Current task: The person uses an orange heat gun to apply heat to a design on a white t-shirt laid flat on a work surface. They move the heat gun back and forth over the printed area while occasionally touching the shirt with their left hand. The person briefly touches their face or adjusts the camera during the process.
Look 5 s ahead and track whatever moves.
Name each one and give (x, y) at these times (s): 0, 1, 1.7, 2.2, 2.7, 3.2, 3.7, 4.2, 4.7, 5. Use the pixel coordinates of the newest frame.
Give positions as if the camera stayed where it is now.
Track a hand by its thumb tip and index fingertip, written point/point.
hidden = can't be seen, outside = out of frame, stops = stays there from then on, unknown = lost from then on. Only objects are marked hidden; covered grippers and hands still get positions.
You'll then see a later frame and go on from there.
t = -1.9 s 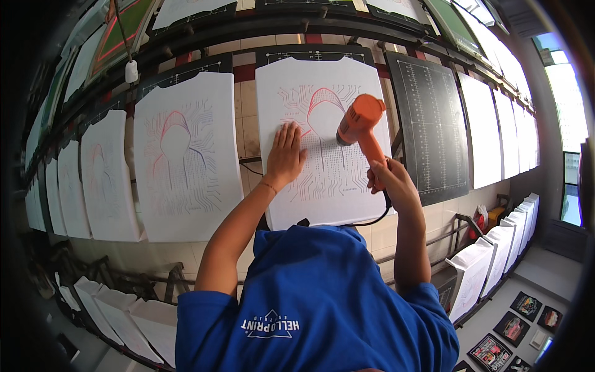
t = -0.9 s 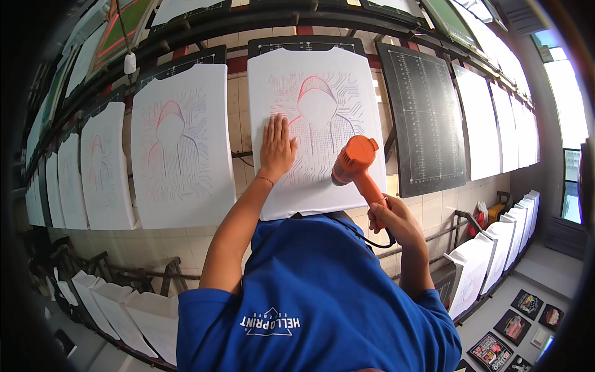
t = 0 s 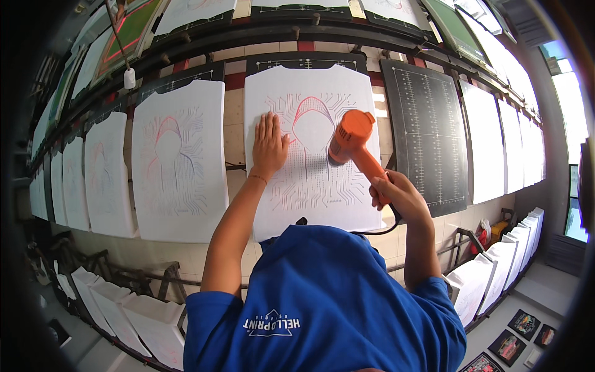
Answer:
orange heat gun: (354, 141) (374, 128) (379, 124) (359, 101) (378, 95) (364, 80) (334, 76) (282, 80) (274, 84) (288, 97)
left hand: (286, 135)/(275, 115) (283, 118)/(275, 97) (282, 118)/(272, 99) (289, 118)/(280, 99) (283, 121)/(275, 102) (288, 117)/(282, 98) (283, 118)/(275, 100) (291, 167)/(284, 145) (301, 205)/(297, 181) (298, 220)/(295, 199)
right hand: (374, 178)/(373, 187) (385, 168)/(381, 175) (385, 161)/(382, 170) (369, 138)/(366, 147) (380, 126)/(376, 138) (367, 112)/(365, 123) (341, 110)/(340, 120) (296, 116)/(296, 123) (288, 119)/(291, 128) (302, 133)/(303, 141)

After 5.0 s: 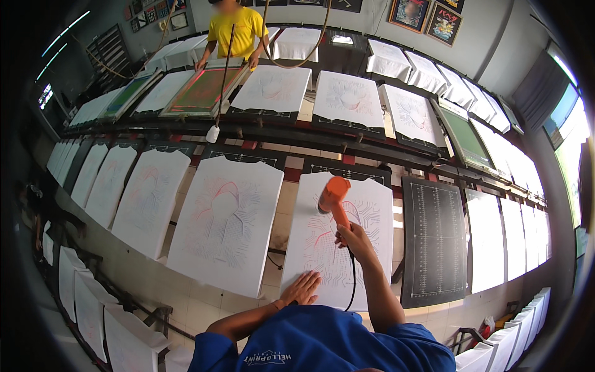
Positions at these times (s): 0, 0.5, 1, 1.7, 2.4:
orange heat gun: (335, 198) (337, 263) (251, 256) (229, 158) (231, 161)
power cable with white socket: (213, 134) (213, 134) (213, 134) (174, 229) (97, 170)
left hand: (317, 296)/(318, 279) (271, 277)/(265, 259) (206, 166)/(198, 154) (151, 256)/(154, 260) (100, 205)/(100, 210)
right hand: (340, 225)/(338, 231) (345, 295)/(339, 291) (239, 290)/(244, 285) (224, 175)/(234, 177) (227, 178)/(235, 180)

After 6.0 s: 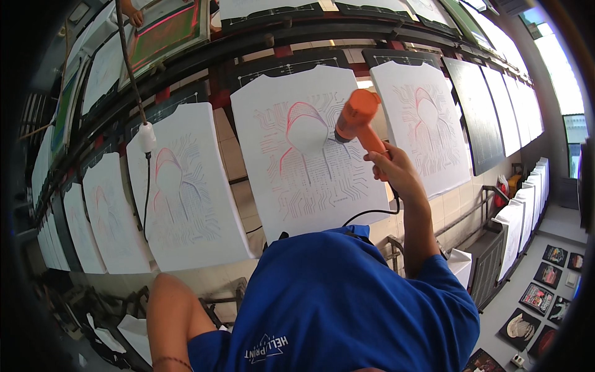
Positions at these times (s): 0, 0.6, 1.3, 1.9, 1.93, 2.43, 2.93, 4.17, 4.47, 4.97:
orange heat gun: (359, 120) (332, 97) (334, 107) (313, 90) (313, 89) (300, 81) (288, 85) (280, 110) (282, 93) (278, 79)
left hand: outside (419, 354)/(428, 336) (398, 308)/(404, 301) (246, 171)/(245, 167) (244, 170)/(243, 166) (243, 177)/(238, 176) stops
right hand: (369, 155)/(368, 150) (349, 129)/(347, 126) (351, 137)/(349, 133) (332, 114)/(331, 115) (330, 114)/(330, 115) (315, 107)/(317, 106) (310, 109)/(310, 107) (308, 138)/(305, 129) (301, 122)/(302, 117) (292, 104)/(295, 102)

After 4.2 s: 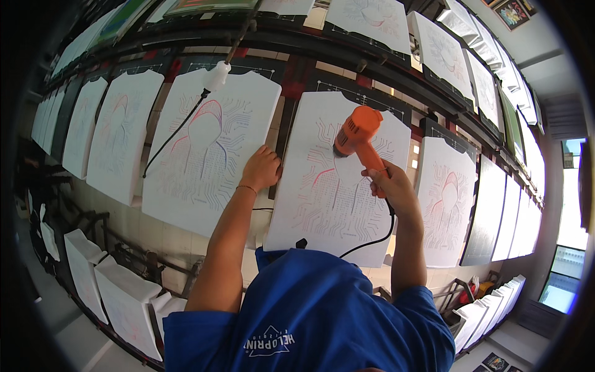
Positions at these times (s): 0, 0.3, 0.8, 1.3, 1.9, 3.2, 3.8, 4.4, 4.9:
orange heat gun: (359, 135) (367, 122) (370, 109) (357, 107) (359, 134) (347, 107) (332, 103) (335, 115) (343, 131)
right hand: (370, 171)/(367, 162) (371, 156)/(369, 151) (372, 137)/(369, 135) (362, 137)/(361, 134) (366, 169)/(366, 162) (352, 137)/(352, 134) (338, 135)/(337, 132) (345, 146)/(345, 141) (352, 166)/(353, 158)

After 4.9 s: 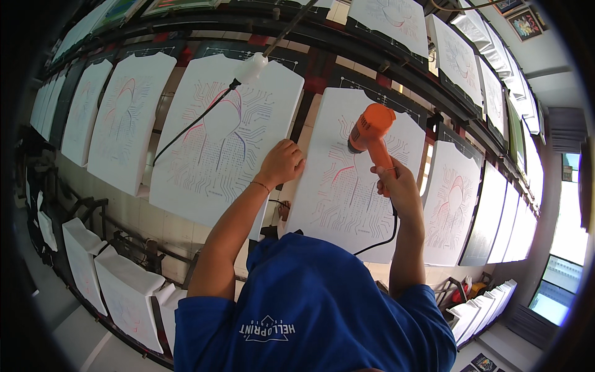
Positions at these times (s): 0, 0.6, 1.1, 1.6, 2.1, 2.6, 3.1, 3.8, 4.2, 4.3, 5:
orange heat gun: (372, 132) (349, 138) (372, 150) (384, 168) (413, 179) (371, 166) (343, 175) (384, 172) (386, 181) (389, 183) (373, 192)
left hand: (302, 161)/(297, 158) (292, 178)/(291, 167) (350, 240)/(352, 234) (410, 367)/(420, 358) (259, 210)/(258, 201) (182, 201)/(171, 210) (184, 202)/(174, 208) stops
right hand: (380, 167)/(378, 158) (362, 175)/(360, 164) (381, 186)/(377, 176) (392, 202)/(388, 192) (406, 209)/(403, 204) (372, 203)/(367, 195) (356, 212)/(354, 204) (384, 205)/(381, 193) (386, 217)/(384, 202) (387, 218)/(386, 203) (376, 229)/(374, 215)

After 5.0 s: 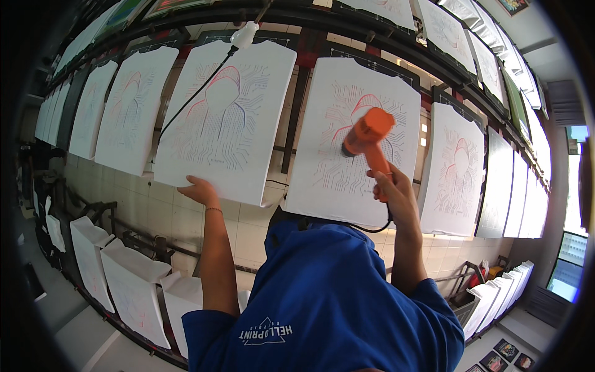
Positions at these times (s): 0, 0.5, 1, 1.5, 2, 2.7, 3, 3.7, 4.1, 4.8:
orange heat gun: (369, 136) (377, 149) (339, 134) (335, 149) (339, 153) (358, 149) (356, 168) (377, 155) (380, 163) (382, 141)
left hand: (188, 177)/(180, 183) (188, 177)/(181, 183) (188, 176)/(180, 183) (189, 176)/(181, 183) (189, 176)/(181, 183) (188, 177)/(181, 183) (187, 177)/(180, 183) (188, 177)/(176, 188) (272, 175)/(253, 158) (337, 137)/(331, 114)
right hand: (378, 172)/(374, 163) (383, 187)/(380, 174) (353, 173)/(350, 160) (352, 189)/(349, 175) (353, 194)/(352, 181) (367, 193)/(365, 182) (372, 208)/(368, 193) (386, 198)/(383, 185) (390, 201)/(386, 191) (389, 176)/(385, 172)

